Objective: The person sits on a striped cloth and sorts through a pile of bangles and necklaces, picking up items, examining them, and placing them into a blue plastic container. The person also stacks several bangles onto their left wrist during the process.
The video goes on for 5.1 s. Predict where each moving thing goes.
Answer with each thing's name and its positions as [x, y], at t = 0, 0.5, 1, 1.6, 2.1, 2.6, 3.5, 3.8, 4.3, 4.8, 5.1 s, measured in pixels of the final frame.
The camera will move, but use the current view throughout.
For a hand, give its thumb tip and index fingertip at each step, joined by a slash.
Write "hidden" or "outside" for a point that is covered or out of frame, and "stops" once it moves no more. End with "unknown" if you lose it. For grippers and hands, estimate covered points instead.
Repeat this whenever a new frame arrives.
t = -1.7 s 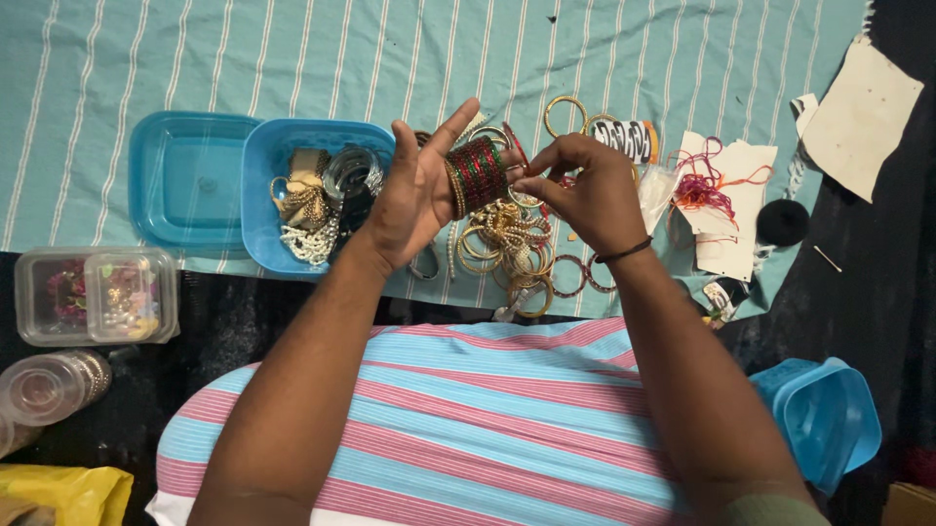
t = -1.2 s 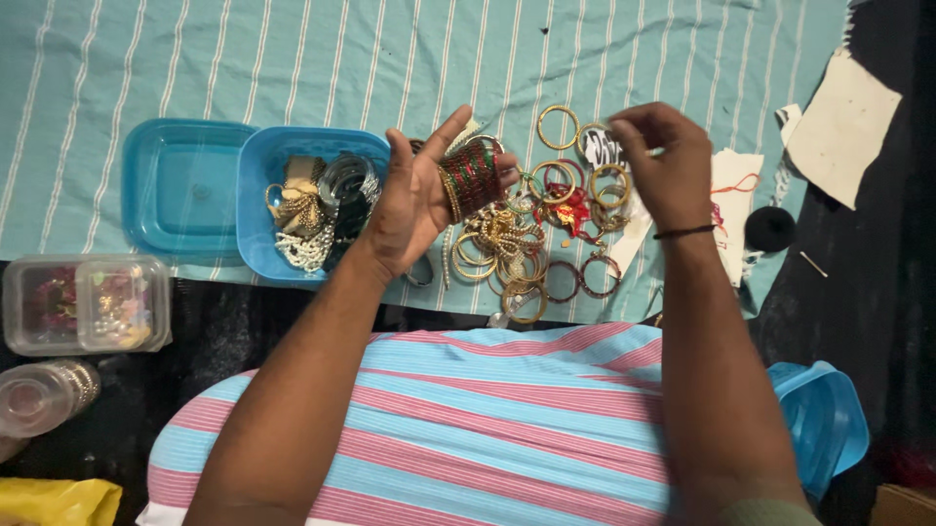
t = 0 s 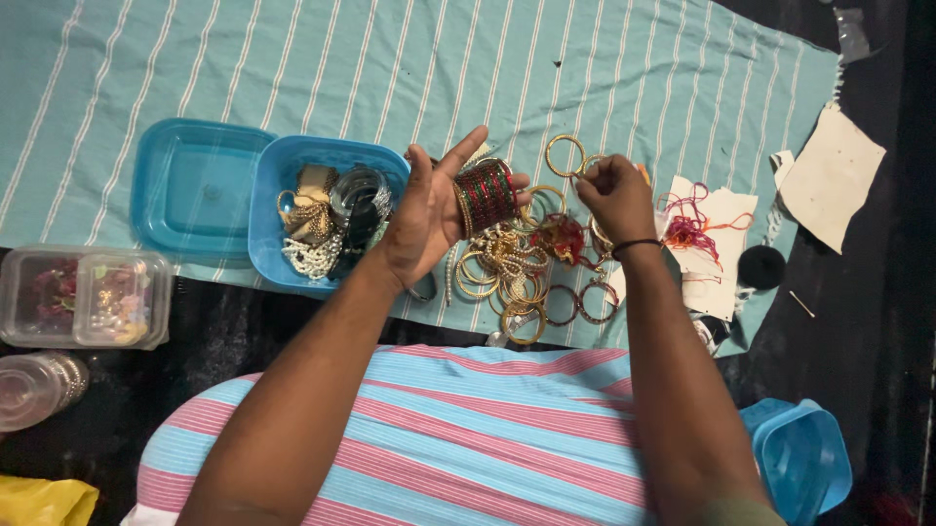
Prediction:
stack of red and green bangles: [486, 196] [489, 185] [475, 186] [455, 172] [420, 155] [500, 232] [446, 165] [446, 164] [452, 159] [458, 160] [471, 182]
gold bangle: [565, 155] [565, 155] [565, 155] [565, 155] [565, 155] [565, 155] [565, 155] [565, 155] [562, 156] [631, 157] [631, 242]
gold bangle: hidden hidden hidden hidden hidden hidden [485, 261] [561, 162] [565, 157] [637, 126] [632, 240]
left hand: [406, 149]/[484, 131] [392, 141]/[486, 115] [376, 141]/[463, 112] [335, 127]/[440, 96] [272, 123]/[396, 77] [411, 160]/[500, 158] [332, 131]/[429, 92] [334, 125]/[431, 90] [340, 121]/[439, 87] [337, 115]/[446, 81] [364, 136]/[461, 105]
right hand: [576, 183]/[591, 174] [550, 187]/[556, 170] [687, 205]/[684, 202] [670, 203]/[669, 199] [698, 190]/[704, 179] [537, 259]/[559, 189] [503, 268]/[505, 265] [570, 176]/[572, 178] [559, 175]/[568, 170] [653, 134]/[651, 125] [643, 226]/[655, 199]

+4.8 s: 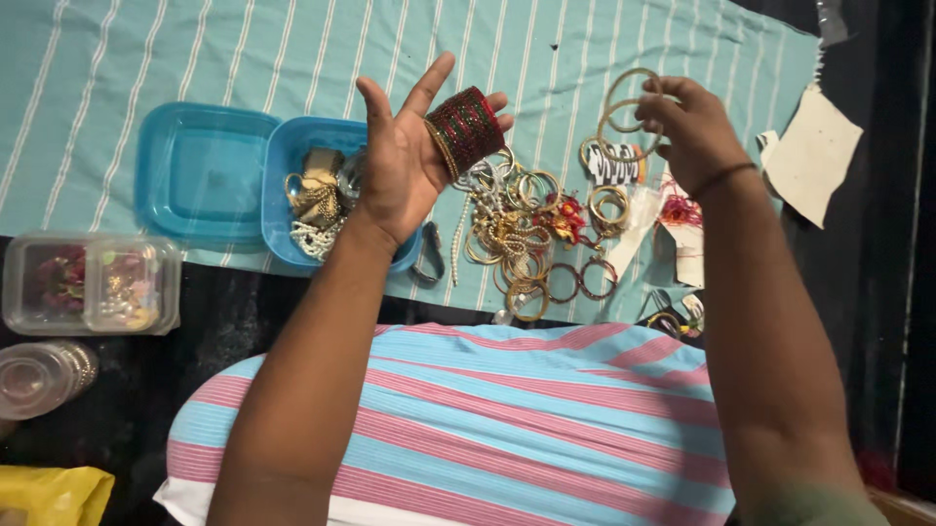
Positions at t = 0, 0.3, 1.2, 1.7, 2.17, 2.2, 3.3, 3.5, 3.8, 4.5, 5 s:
stack of red and green bangles: [465, 130] [477, 152] [514, 187] [511, 183] [439, 110] [441, 110] [447, 114] [452, 119] [484, 133] stops
gold bangle: [629, 129] [632, 212] [550, 181] hidden hidden hidden hidden hidden hidden hidden hidden
gold bangle: [633, 99] [631, 212] [549, 188] hidden hidden hidden hidden hidden hidden hidden hidden
thin gold bangle: hidden hidden hidden hidden hidden hidden [504, 155] [515, 156] [548, 125] [629, 124] [598, 141]
left hand: [350, 83]/[449, 55] [376, 104]/[464, 79] [435, 132]/[509, 129] [415, 113]/[501, 110] [298, 68]/[409, 34] [302, 70]/[411, 34] [323, 79]/[424, 39] [330, 80]/[431, 43] [379, 83]/[470, 65] [380, 84]/[459, 69] [378, 84]/[456, 67]
right hand: [649, 106]/[647, 98] [642, 198]/[652, 172] [545, 213]/[566, 183] [559, 191]/[558, 139] [523, 165]/[517, 158] [522, 162]/[513, 156] [533, 179]/[519, 163] [523, 178]/[518, 163] [548, 135]/[554, 105] [611, 124]/[623, 116] [596, 138]/[598, 126]

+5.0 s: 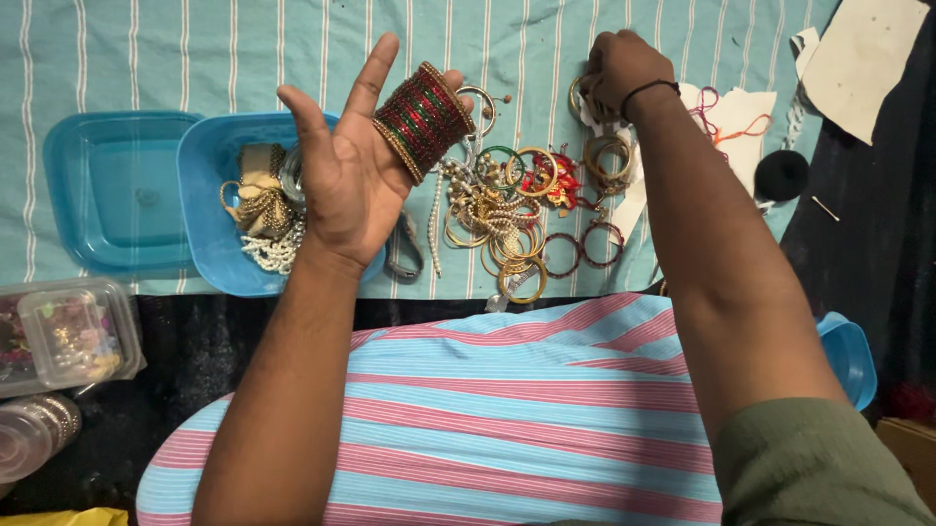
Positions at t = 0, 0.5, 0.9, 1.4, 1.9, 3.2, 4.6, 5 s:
stack of red and green bangles: [424, 121] [423, 116] [412, 117] [405, 128] [413, 124] [444, 159] [438, 162] [409, 150]
gold bangle: [591, 99] [574, 106] [609, 26] [507, 261] [559, 156] hidden hidden hidden
thin gold bangle: [600, 85] [593, 109] [617, 25] [515, 259] [563, 166] hidden hidden hidden
left hand: [267, 93]/[390, 37] [263, 87]/[391, 32] [255, 91]/[383, 30] [241, 115]/[372, 32] [248, 101]/[381, 36] [262, 110]/[434, 64] [278, 110]/[442, 66] [250, 105]/[409, 41]
right hand: [597, 81]/[598, 66] [589, 94]/[591, 61] [617, 34]/[621, 25] [514, 243]/[483, 239] [568, 147]/[558, 118] [527, 154]/[523, 131] [532, 162]/[525, 160] [486, 220]/[491, 205]

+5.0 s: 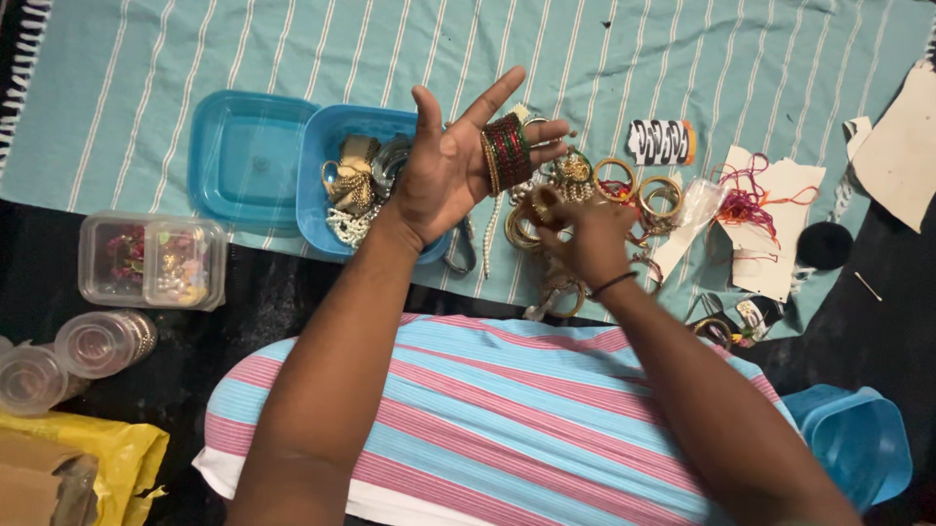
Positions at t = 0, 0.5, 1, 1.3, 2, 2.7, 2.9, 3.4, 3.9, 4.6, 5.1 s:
stack of red and green bangles: [507, 153] [504, 152] [512, 162] [529, 179] [548, 177] stops
left hand: [405, 97]/[520, 70] [401, 93]/[519, 66] [423, 93]/[528, 81] [447, 105]/[546, 101] [443, 116]/[556, 105] [437, 115]/[558, 104] [436, 117]/[559, 103] [437, 122]/[555, 98] [438, 116]/[563, 103] [443, 125]/[567, 104] [446, 126]/[563, 103]
right hand: [543, 236]/[549, 224] [516, 264]/[518, 252] [605, 177]/[597, 177] [588, 183]/[602, 185] [574, 210]/[568, 196] [592, 199]/[584, 190] [616, 177]/[609, 173] [629, 175]/[613, 169] [588, 200]/[586, 184] [581, 203]/[578, 193] [582, 204]/[581, 194]

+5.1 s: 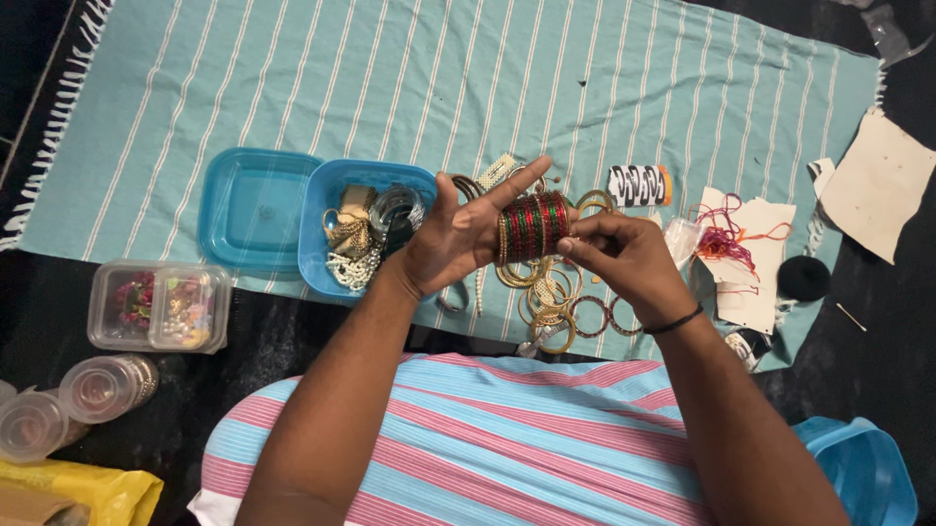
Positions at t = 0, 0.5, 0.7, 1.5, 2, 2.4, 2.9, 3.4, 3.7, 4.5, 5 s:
stack of red and green bangles: [532, 228] [533, 228] [534, 227] [530, 237] [545, 255] [539, 228] [543, 226] [542, 228] [508, 216] [488, 197] [497, 213]
left hand: [437, 185]/[543, 160] [434, 180]/[544, 165] [432, 178]/[541, 161] [447, 177]/[550, 174] [468, 187]/[555, 194] [447, 179]/[541, 171] [445, 182]/[548, 169] [446, 182]/[548, 169] [423, 170]/[520, 145] [394, 161]/[495, 127] [423, 166]/[507, 149]
right hand: [567, 248]/[566, 239] [569, 246]/[571, 236] [575, 242]/[576, 235] [591, 256]/[591, 237] [577, 249]/[575, 224] [578, 243]/[584, 206] [564, 244]/[599, 220] [572, 243]/[607, 226] [604, 219]/[618, 208] [529, 288]/[518, 272] [543, 262]/[559, 246]

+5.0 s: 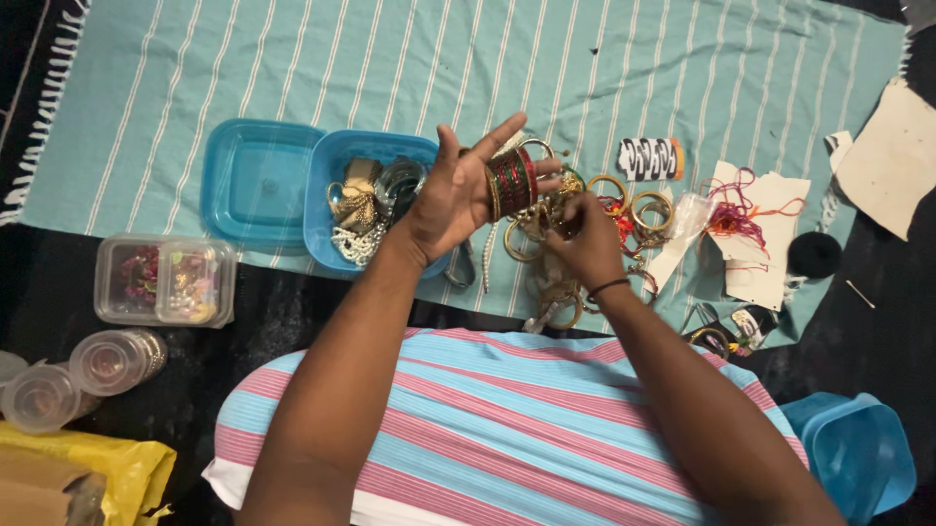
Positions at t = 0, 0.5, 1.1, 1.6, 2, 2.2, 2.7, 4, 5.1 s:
stack of red and green bangles: [510, 183] [531, 192] [546, 195] [552, 198] [554, 199] [556, 198] [557, 198] [479, 156] [556, 196]
left hand: [435, 130]/[521, 115] [458, 135]/[548, 129] [457, 141]/[554, 133] [457, 152]/[562, 139] [461, 161]/[564, 142] [460, 159]/[564, 141] [463, 159]/[565, 141] [378, 114]/[487, 74] [456, 146]/[556, 129]
right hand: [552, 236]/[570, 219] [583, 203]/[621, 182] [559, 229]/[601, 154] [565, 241]/[601, 132] [558, 236]/[599, 133] [558, 234]/[598, 132] [559, 232]/[596, 135] [519, 260]/[515, 206] [558, 229]/[619, 128]

